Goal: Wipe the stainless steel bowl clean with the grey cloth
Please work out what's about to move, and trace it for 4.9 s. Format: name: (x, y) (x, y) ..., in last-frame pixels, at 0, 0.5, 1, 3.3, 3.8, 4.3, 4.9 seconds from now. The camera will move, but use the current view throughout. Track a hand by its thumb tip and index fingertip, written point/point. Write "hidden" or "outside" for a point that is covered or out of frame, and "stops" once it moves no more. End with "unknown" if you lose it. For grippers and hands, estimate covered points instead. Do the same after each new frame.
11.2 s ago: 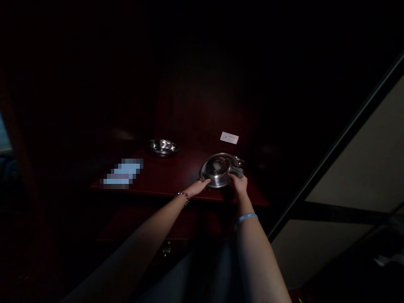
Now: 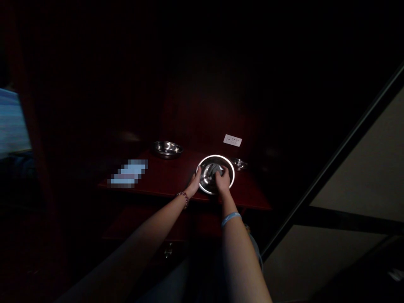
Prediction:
large stainless steel bowl: hidden hidden (216, 175) (204, 163) (207, 165) (210, 173) (205, 176)
grey cloth: (215, 171) (206, 178) (207, 177) (236, 182) (233, 181) (233, 181) (227, 183)
right hand: (219, 173)/(220, 167) (211, 182)/(209, 173) (207, 184)/(205, 173) (214, 182)/(218, 171) (204, 174)/(202, 174) (225, 167)/(218, 171) (225, 187)/(234, 176)

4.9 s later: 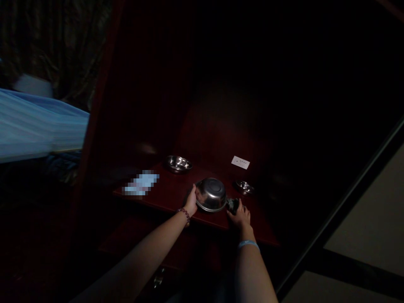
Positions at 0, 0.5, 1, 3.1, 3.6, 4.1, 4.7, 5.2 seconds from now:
grey cloth: (233, 205) (237, 204) (255, 189) hidden (233, 200) (226, 196) (232, 202) (219, 194)
right hand: (230, 210)/(240, 199) (239, 208)/(252, 205) (257, 193)/(262, 192) unknown

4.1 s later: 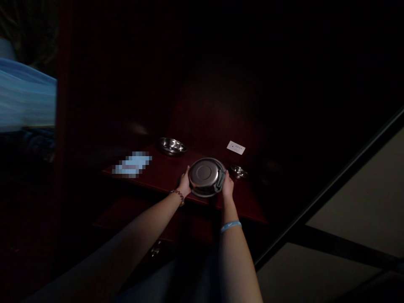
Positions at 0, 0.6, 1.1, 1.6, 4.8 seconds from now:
grey cloth: (220, 179) (225, 186) (213, 178) (223, 187) hidden
right hand: (226, 172)/(220, 177) (226, 179)/(221, 181) (219, 176)/(211, 175) (224, 181)/(220, 184) (187, 177)/(187, 169)

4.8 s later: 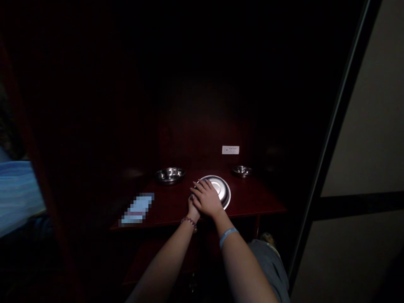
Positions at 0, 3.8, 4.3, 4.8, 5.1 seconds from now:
large stainless steel bowl: (215, 192) (210, 192) (208, 190) (207, 187) (218, 186)
grey cloth: hidden (217, 200) (230, 206) stops
left hand: (195, 192)/(199, 187) (191, 186)/(199, 188) (188, 188)/(195, 188) (187, 189)/(196, 183) (199, 184)/(205, 182)
right hand: (193, 197)/(190, 190) (229, 187)/(226, 186) (242, 183)/(246, 182) unknown

